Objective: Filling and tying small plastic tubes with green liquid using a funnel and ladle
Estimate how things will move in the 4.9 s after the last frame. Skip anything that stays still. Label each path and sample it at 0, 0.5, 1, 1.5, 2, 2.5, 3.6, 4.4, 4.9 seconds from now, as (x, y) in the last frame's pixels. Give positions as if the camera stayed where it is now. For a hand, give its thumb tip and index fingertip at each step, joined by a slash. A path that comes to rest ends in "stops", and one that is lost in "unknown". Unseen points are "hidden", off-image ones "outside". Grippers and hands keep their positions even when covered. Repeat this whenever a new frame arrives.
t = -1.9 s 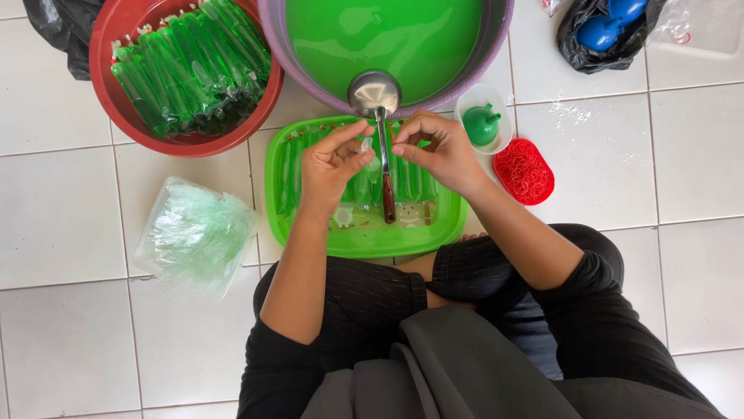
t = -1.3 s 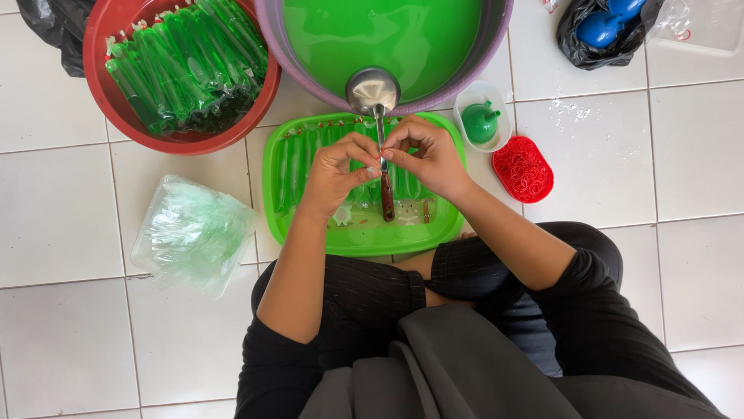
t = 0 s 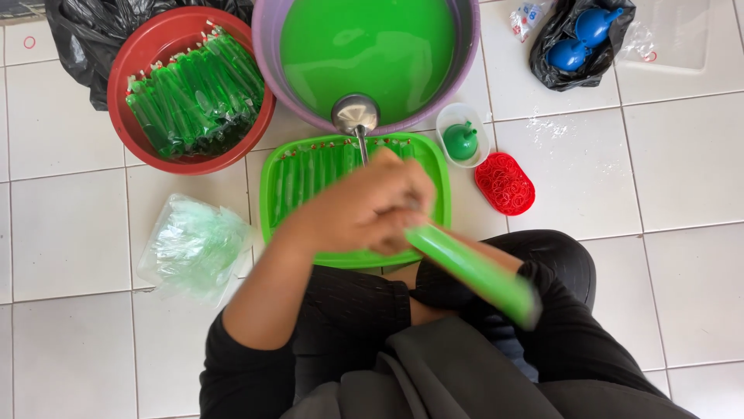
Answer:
filled green plastic tube: (471, 271) (524, 203) (492, 261) (410, 180) (411, 196) (391, 198) (387, 195) (391, 169) (389, 173)
red rubber band: hidden (412, 207) (430, 161) (449, 110) (426, 125) (395, 162) (389, 184) hidden hidden
left hand: (426, 215)/(424, 210) (434, 179)/(436, 171) (435, 180)/(437, 174) (405, 162)/(405, 162) (419, 195)/(419, 191) (393, 192)/(394, 186) (387, 187)/(384, 187) (371, 170)/(372, 167) (353, 161)/(350, 177)
right hand: (380, 225)/(375, 234) (380, 252)/(393, 255) (382, 206)/(387, 226) (452, 118)/(452, 91) (411, 157)/(413, 89) (385, 188)/(396, 95) (388, 198)/(387, 165) (387, 153)/(384, 152) (380, 159)/(379, 160)

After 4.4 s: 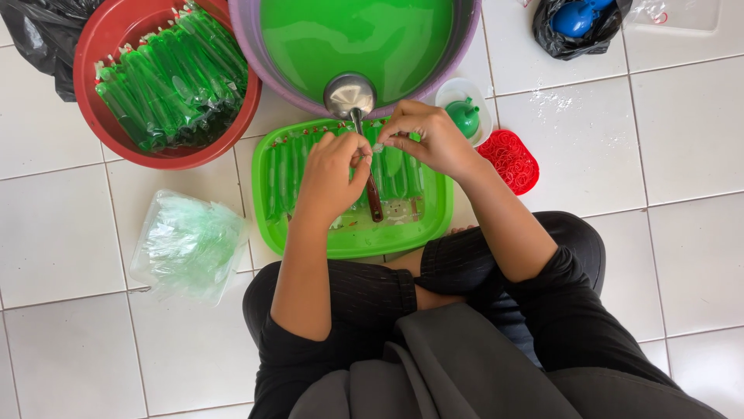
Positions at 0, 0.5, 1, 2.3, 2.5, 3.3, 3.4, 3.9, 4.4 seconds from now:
filled green plastic tube: (388, 158) (385, 163) (382, 161) (380, 190) (377, 187) (388, 161) (385, 162) (376, 162) (362, 187)
red rubber band: hidden hidden (358, 127) (382, 178) (384, 166) (391, 117) (393, 121) (382, 138) (378, 148)
left hand: (367, 160)/(368, 157) (346, 151)/(345, 169) (362, 139)/(366, 109) (386, 188)/(388, 156) (372, 168)/(369, 128) (386, 149)/(360, 117) (380, 148)/(355, 114) (366, 146)/(359, 132) (362, 160)/(376, 148)
right hand: (383, 141)/(380, 140) (376, 148)/(374, 149) (380, 147)/(378, 146) (378, 191)/(393, 171) (371, 168)/(407, 162) (382, 129)/(378, 106) (380, 134)/(376, 114) (372, 150)/(375, 136) (365, 171)/(368, 166)

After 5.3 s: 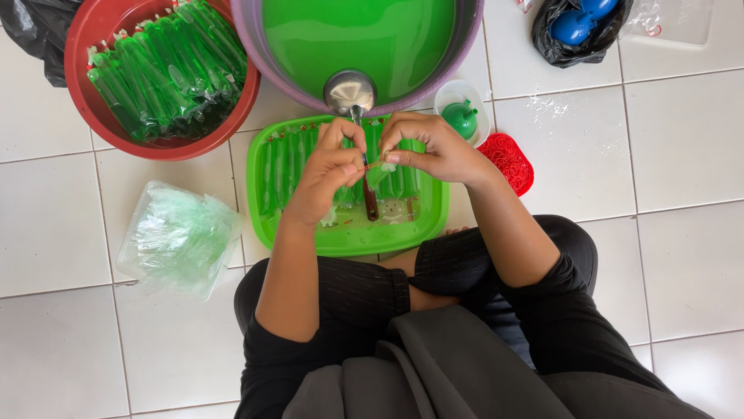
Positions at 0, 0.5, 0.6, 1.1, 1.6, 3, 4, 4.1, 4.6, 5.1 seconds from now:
filled green plastic tube: (378, 175) (377, 180) (380, 182) (386, 185) (386, 186) (378, 179) (374, 162) (386, 166) (388, 161) (368, 167)
red rubber band: (372, 165) (352, 137) (352, 135) (350, 133) (352, 135) hidden (382, 118) (388, 117) (384, 132) (343, 126)
left hand: (355, 165)/(350, 186) (354, 136)/(361, 114) (354, 136)/(356, 112) (357, 138)/(356, 112) (366, 134)/(363, 114) (382, 161)/(379, 168) (365, 133)/(368, 140) (379, 138)/(380, 141) (399, 147)/(379, 133) (385, 161)/(365, 135)
right hand: (383, 158)/(384, 157) (366, 157)/(371, 156) (365, 156)/(370, 154) (364, 154)/(367, 152) (368, 161)/(369, 149) (384, 162)/(377, 161) (385, 133)/(369, 106) (388, 126)/(376, 103) (386, 120)/(376, 113) (370, 148)/(378, 143)

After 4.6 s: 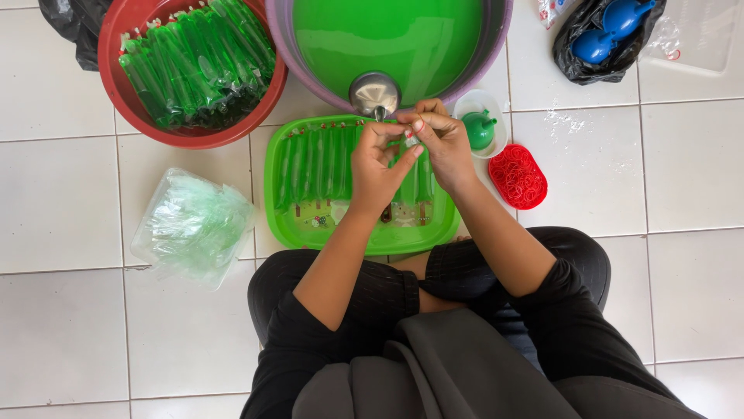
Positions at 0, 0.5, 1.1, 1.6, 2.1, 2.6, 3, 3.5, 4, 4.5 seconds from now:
filled green plastic tube: (410, 161) (391, 165) (341, 162) (315, 170) (312, 164) stops
red rubber band: (408, 133) (367, 124) (325, 116) hidden hidden hidden hidden hidden hidden hidden
empty clear plastic tube: hidden hidden hidden hidden hidden hidden (170, 235) (369, 159) (404, 146) (368, 143)
left hand: (422, 148)/(403, 133) (407, 161)/(388, 134) (346, 151)/(323, 118) (322, 155)/(301, 130) (246, 178)/(221, 167) (213, 236)/(210, 238) (175, 224)/(163, 228) (362, 158)/(339, 124) (416, 140)/(411, 136) (382, 139)/(362, 137)
right hand: (411, 120)/(401, 113) (391, 147)/(400, 143) (357, 198)/(354, 164) (368, 195)/(360, 180) (366, 208)/(357, 189) (370, 204)/(361, 189) (373, 200)/(366, 184) (399, 136)/(357, 151) (409, 168)/(417, 137) (484, 122)/(486, 110)

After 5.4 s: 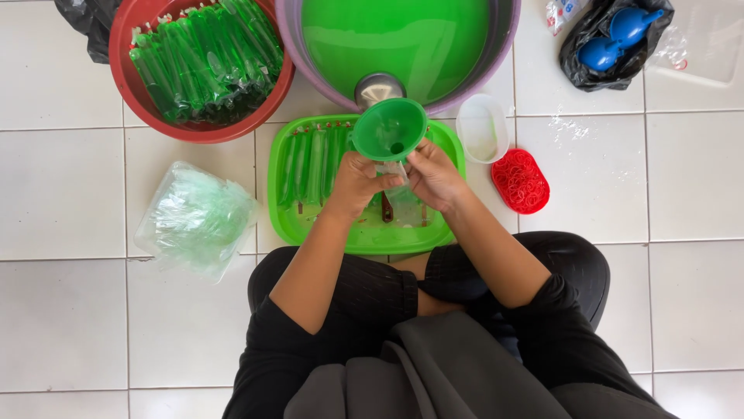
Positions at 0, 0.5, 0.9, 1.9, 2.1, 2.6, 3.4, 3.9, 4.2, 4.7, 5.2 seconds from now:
empty clear plastic tube: (401, 196) (387, 181) (385, 159) (380, 163) (379, 162) (384, 163) (375, 174) (363, 161) (335, 159) (365, 159) (396, 160)
green plastic funnel: (389, 130) (383, 134) (425, 103) (411, 120) (409, 120) (410, 117) (404, 122) (364, 113) (328, 102) (309, 105) (368, 123)
metal ladle with brown handle: (380, 98) (380, 98) (380, 98) (380, 98) (380, 98) (380, 98) (380, 98) (380, 98) (386, 143) (416, 88) (407, 96)
left hand: (405, 182)/(400, 157) (398, 173)/(392, 160) (395, 162)/(381, 162) (388, 157)/(378, 159) (382, 153)/(378, 157) (382, 153)/(382, 154) (386, 160)/(385, 154) (371, 147)/(363, 137) (339, 130)/(325, 131) (329, 125)/(318, 119) (399, 149)/(385, 139)
right hand: (406, 151)/(400, 147) (425, 156)/(430, 95) (454, 132)/(461, 126) (438, 141)/(444, 132) (436, 142)/(442, 134) (435, 140)/(441, 131) (423, 151)/(428, 142) (403, 172)/(416, 115) (379, 209)/(398, 186) (426, 147)/(439, 133) (436, 134)/(438, 112)

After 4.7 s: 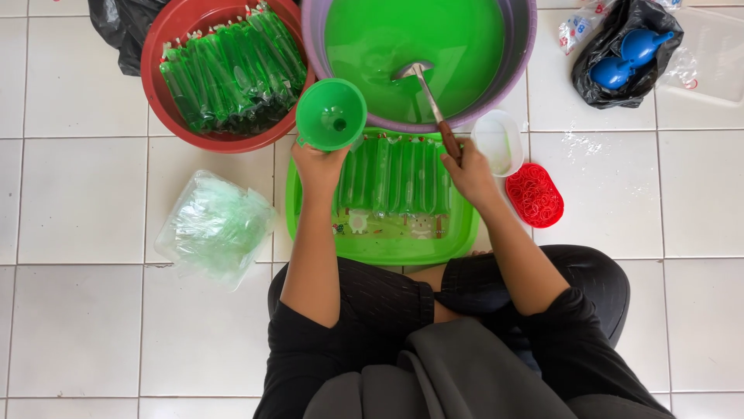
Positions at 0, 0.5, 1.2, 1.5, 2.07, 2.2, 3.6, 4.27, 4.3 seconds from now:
empty clear plastic tube: (384, 168) (414, 169) (400, 189) stops
green plastic funnel: (331, 115) (388, 133) (388, 130) stops
metal ladle with brown handle: (431, 101) (424, 108) (447, 88) (451, 115) (448, 72) (466, 62) (452, 67) (493, 73) (493, 72)
left hand: (349, 135)/(339, 129) (418, 159)/(404, 149) (396, 152)/(377, 144) (391, 149)/(374, 143) (394, 150)/(377, 143) (394, 150)/(377, 143) (395, 153)/(380, 146) stops
right hand: (441, 158)/(453, 144) (453, 145)/(455, 124) (462, 122)/(470, 113) (456, 129)/(453, 120) (475, 112)/(473, 94) (481, 106)/(481, 92) (470, 109)/(470, 89) (480, 108)/(487, 95) (480, 108)/(488, 96)

